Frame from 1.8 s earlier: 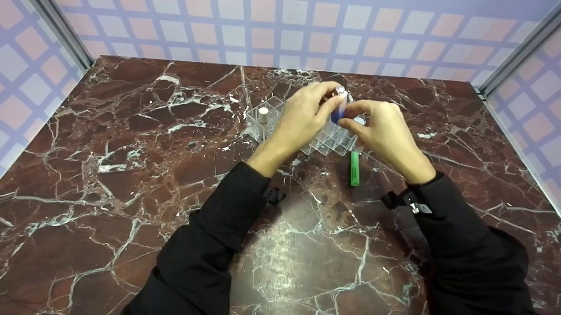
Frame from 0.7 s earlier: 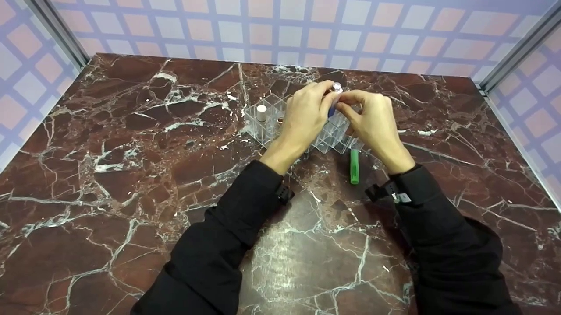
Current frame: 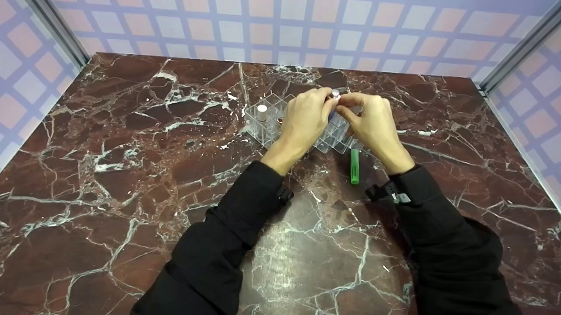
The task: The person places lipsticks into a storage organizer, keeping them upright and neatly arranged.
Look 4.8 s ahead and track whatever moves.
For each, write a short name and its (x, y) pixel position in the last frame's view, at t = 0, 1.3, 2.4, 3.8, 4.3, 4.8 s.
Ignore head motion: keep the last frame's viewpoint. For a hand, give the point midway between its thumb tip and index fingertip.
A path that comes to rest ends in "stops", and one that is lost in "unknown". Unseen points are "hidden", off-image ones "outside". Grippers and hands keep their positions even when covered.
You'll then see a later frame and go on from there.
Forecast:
pink and blue lipstick with silver top: (333, 104) (333, 113) (332, 117) hidden hidden hidden
left hand: (332, 96) (328, 110) stops
right hand: (333, 101) (333, 110) (330, 113) (332, 113) (333, 115) (342, 135)

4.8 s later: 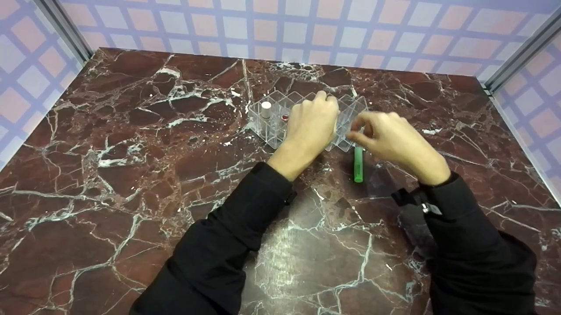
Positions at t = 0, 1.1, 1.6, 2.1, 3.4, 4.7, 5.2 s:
green lip balm tube with white end: (359, 164) (356, 163) (355, 165) (351, 165) (343, 163) (344, 158) (344, 154)
left hand: (328, 109) (334, 133) (330, 142) (331, 150) (330, 143) (333, 138) (334, 134)
right hand: (346, 133) (352, 176) (358, 178) (357, 178) (348, 178) (350, 174) (350, 171)

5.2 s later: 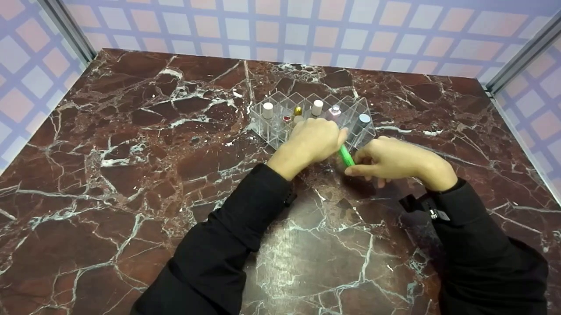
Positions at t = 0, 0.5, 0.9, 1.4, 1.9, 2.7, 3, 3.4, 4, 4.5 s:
green lip balm tube with white end: (345, 155) (347, 147) (349, 137) (351, 130) (353, 123) (354, 114) stops
left hand: (335, 135) (337, 128) (342, 121) (345, 116) (348, 111) (356, 102) stops
right hand: (351, 172) (350, 165) (349, 156) (348, 151) (349, 142) (349, 129) (350, 126) (352, 123) (352, 120) (352, 118)

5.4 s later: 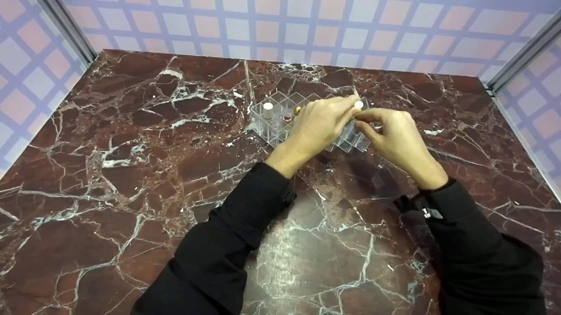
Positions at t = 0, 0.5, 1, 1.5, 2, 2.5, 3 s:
green lip balm tube with white end: (354, 114) (351, 115) (350, 115) (345, 120) (345, 122) stops
left hand: (355, 101) (353, 100) (350, 106) (344, 113) (345, 113) (343, 115) (342, 117)

